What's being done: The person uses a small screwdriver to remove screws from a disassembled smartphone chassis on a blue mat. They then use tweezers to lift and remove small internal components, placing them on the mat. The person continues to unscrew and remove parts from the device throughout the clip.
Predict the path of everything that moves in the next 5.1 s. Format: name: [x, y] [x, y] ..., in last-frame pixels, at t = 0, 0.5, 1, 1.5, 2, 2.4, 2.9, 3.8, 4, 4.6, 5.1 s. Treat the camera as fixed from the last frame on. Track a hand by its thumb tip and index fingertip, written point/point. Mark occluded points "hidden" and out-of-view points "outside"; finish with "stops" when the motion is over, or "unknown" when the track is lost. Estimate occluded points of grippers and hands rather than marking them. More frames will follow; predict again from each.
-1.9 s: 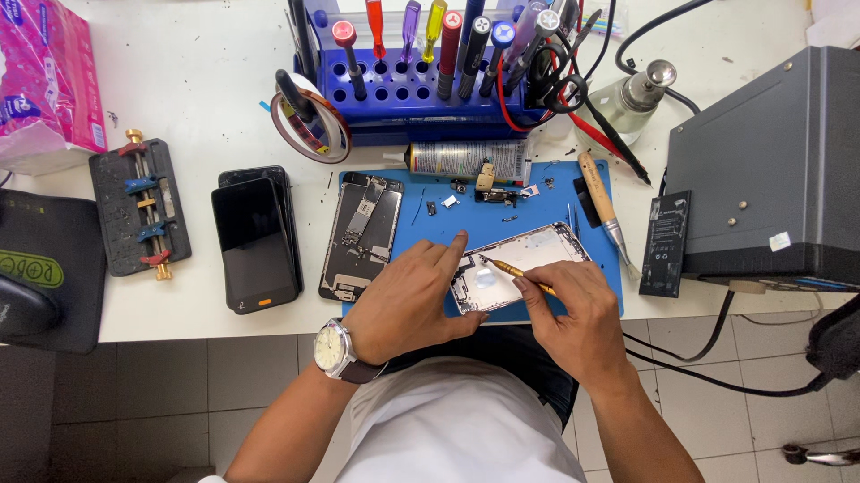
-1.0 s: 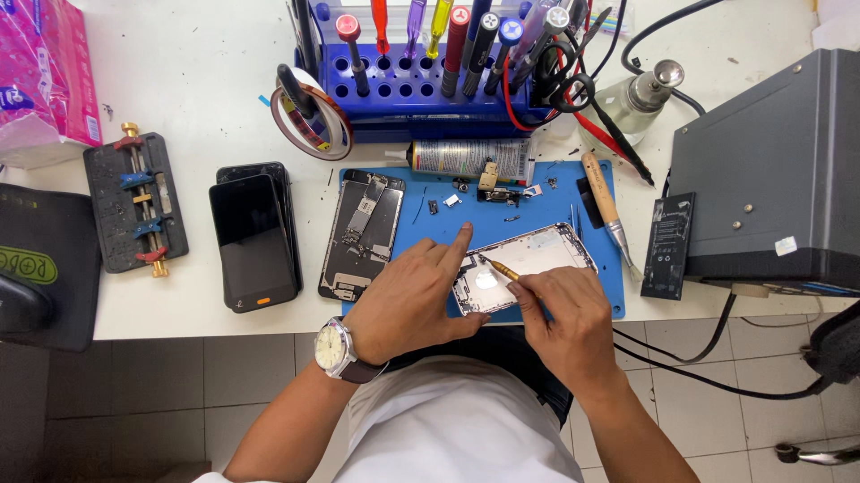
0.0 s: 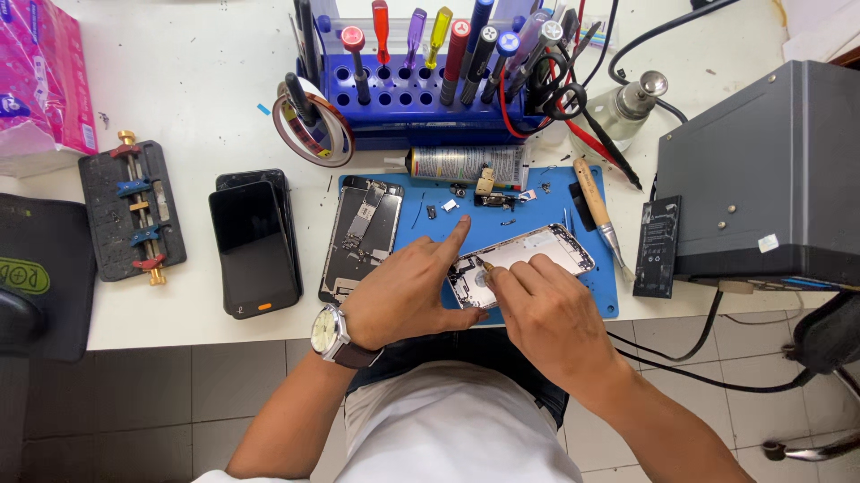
right hand: [496, 285]/[496, 283] [497, 285]/[477, 273] [501, 281]/[480, 270] [494, 278]/[481, 268] [503, 277]/[494, 267] [506, 278]/[498, 268] [508, 279]/[497, 273] [505, 277]/[496, 279] [505, 283]/[494, 282] [504, 286]/[483, 272] [502, 282]/[472, 261]

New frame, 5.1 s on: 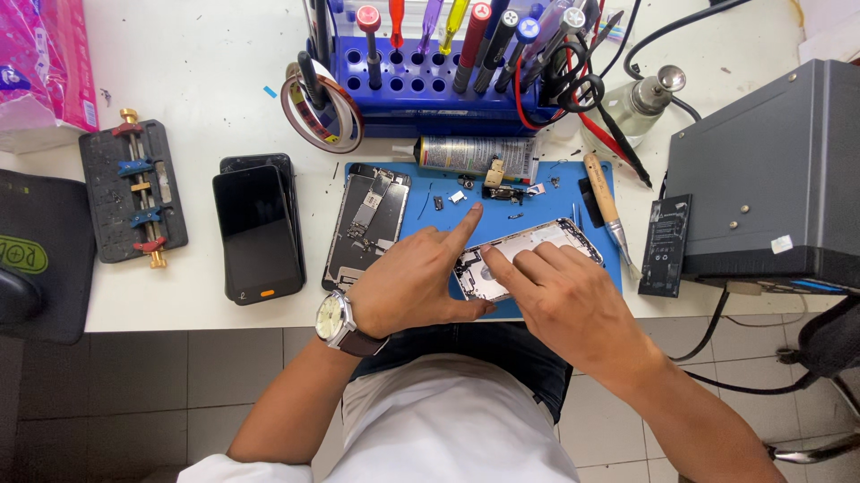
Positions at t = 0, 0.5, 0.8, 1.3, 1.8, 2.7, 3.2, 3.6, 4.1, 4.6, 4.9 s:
right hand: [509, 275]/[480, 252] [515, 273]/[491, 249] [515, 271]/[493, 252] [515, 270]/[503, 251] [511, 272]/[506, 263] [520, 274]/[512, 267] [519, 270]/[516, 272] [520, 269]/[518, 271] [507, 275]/[511, 276] [511, 283]/[490, 259] [503, 280]/[491, 252]

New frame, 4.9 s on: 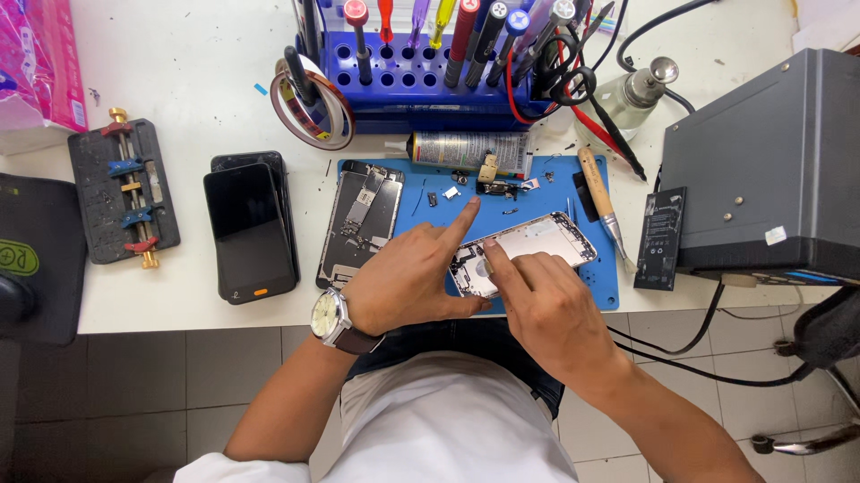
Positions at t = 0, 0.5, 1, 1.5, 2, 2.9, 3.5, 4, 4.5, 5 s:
gold-handled precision tool: [496, 264] [493, 266] [493, 265] [493, 264] hidden hidden [546, 249] [544, 251] [537, 239] [533, 221]
left hand: [481, 308]/[473, 202] [481, 308]/[473, 202] [481, 308]/[472, 200] [481, 309]/[472, 199] [481, 308]/[473, 199] [481, 308]/[471, 198] [479, 318]/[470, 223] [478, 243]/[482, 235] [465, 233]/[465, 235] [438, 181]/[436, 185]
right hand: [498, 276]/[484, 248] [493, 278]/[488, 234] [499, 277]/[478, 237] [497, 275]/[485, 227] [503, 273]/[476, 237] [507, 272]/[481, 245] [535, 247]/[534, 214] [537, 245]/[535, 216] [530, 234]/[527, 208] [523, 217]/[522, 195]

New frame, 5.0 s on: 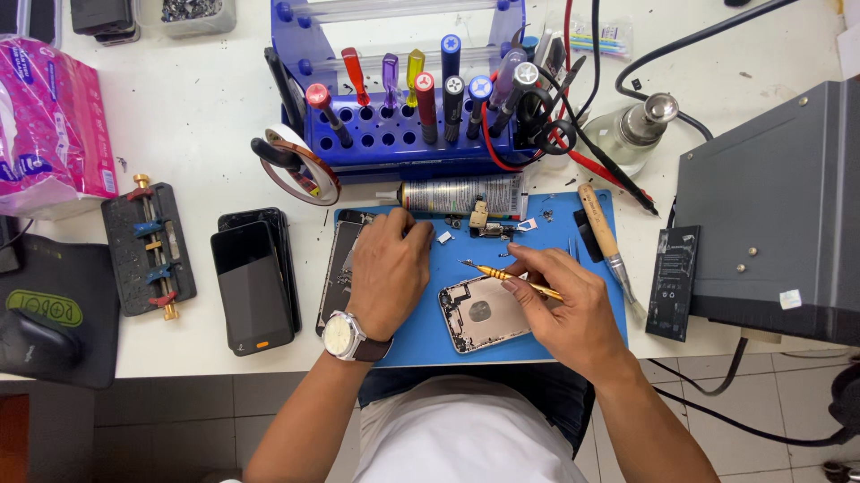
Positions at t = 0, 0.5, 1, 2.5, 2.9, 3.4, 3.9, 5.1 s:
gold-handled precision tool: [517, 280] [521, 282] [532, 285] [541, 307] [517, 319] [512, 320] [509, 319] [500, 316]
left hand: [428, 232]/[427, 234] [423, 232]/[425, 231] [421, 258]/[428, 251] [485, 357]/[469, 281] stops
right hand: [507, 276]/[504, 253] [510, 275]/[510, 250] [523, 277]/[520, 261] [546, 314]/[540, 303] [519, 328]/[516, 320] [509, 320]/[508, 316] [508, 320]/[504, 315] [500, 322]/[504, 321]

